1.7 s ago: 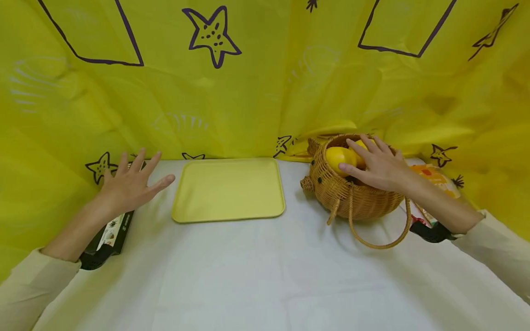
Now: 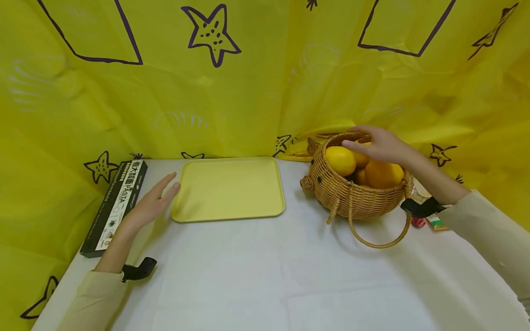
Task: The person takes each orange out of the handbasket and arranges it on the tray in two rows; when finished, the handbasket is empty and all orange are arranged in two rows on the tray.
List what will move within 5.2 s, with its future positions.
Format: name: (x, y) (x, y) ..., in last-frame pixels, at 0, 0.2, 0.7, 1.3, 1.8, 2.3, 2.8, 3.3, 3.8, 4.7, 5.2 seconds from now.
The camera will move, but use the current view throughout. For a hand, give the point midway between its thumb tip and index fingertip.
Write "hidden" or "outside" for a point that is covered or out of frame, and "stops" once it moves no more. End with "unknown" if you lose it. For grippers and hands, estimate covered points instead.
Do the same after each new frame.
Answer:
right hand: (350, 137) (347, 141) (344, 146) (345, 143) (346, 146) (343, 144) (339, 149) (338, 151) (337, 152) (338, 154) (341, 151)

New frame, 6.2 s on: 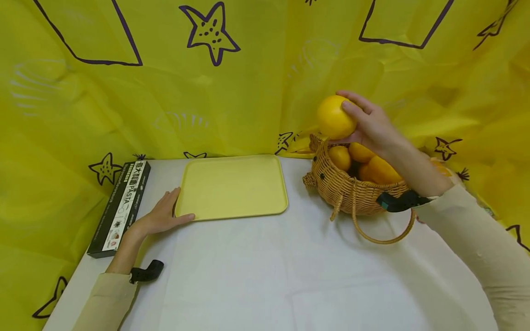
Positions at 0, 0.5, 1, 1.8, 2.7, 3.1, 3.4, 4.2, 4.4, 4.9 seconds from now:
orange: (336, 117) (320, 127) (293, 144) (268, 168) (225, 172) (211, 165) (202, 162) (191, 161) stops
right hand: (342, 97) (321, 117) (295, 140) (268, 165) (224, 165) (209, 161) (200, 161) (191, 159) stops

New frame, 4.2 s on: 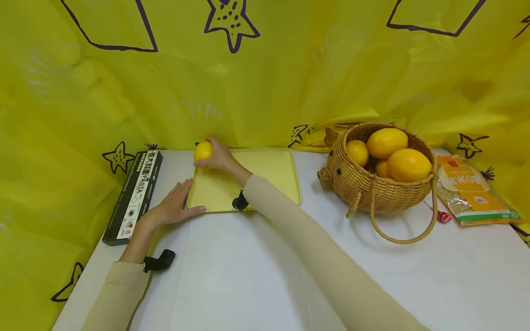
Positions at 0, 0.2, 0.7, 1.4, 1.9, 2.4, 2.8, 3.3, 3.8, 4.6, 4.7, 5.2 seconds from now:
right hand: (203, 151) (203, 148) (202, 149) (202, 148) (206, 164) (315, 200) (349, 187) (350, 180) (361, 150) (378, 130) (379, 130) (384, 139)

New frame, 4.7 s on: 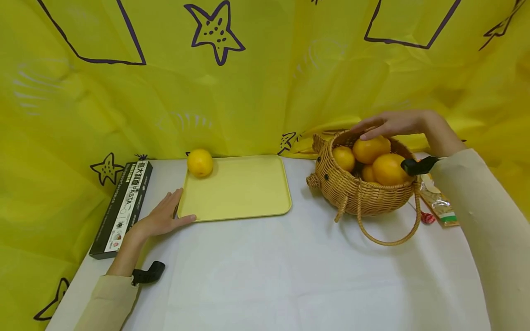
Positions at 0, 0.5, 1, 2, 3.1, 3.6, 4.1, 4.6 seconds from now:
right hand: (362, 136) (367, 144) (365, 143) (358, 153) stops

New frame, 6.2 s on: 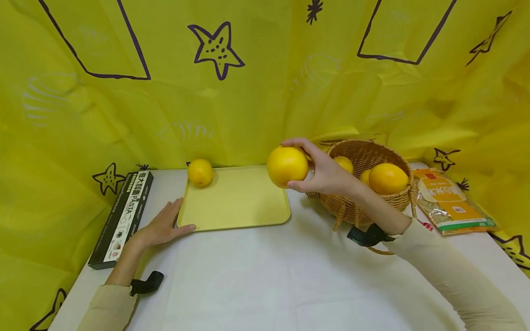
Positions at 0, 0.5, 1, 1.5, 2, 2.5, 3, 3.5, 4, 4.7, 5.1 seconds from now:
orange: (287, 166) (273, 172) (237, 161) (226, 156) (225, 154) (226, 155) (225, 165) (219, 169) (220, 170) (230, 170) (230, 170)
right hand: (289, 164) (276, 171) (239, 161) (227, 155) (228, 150) (227, 148) (226, 161) (221, 166) (222, 162) (312, 210) (334, 205)

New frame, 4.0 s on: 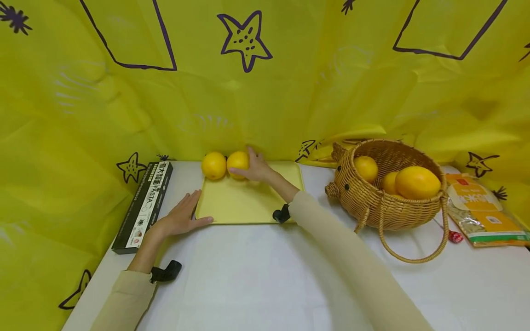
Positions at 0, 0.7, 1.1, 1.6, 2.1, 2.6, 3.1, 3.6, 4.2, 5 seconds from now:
orange: (238, 165) (249, 165) stops
right hand: (242, 157) (336, 212) (360, 208) (371, 189) (386, 143) (380, 147) (362, 161) stops

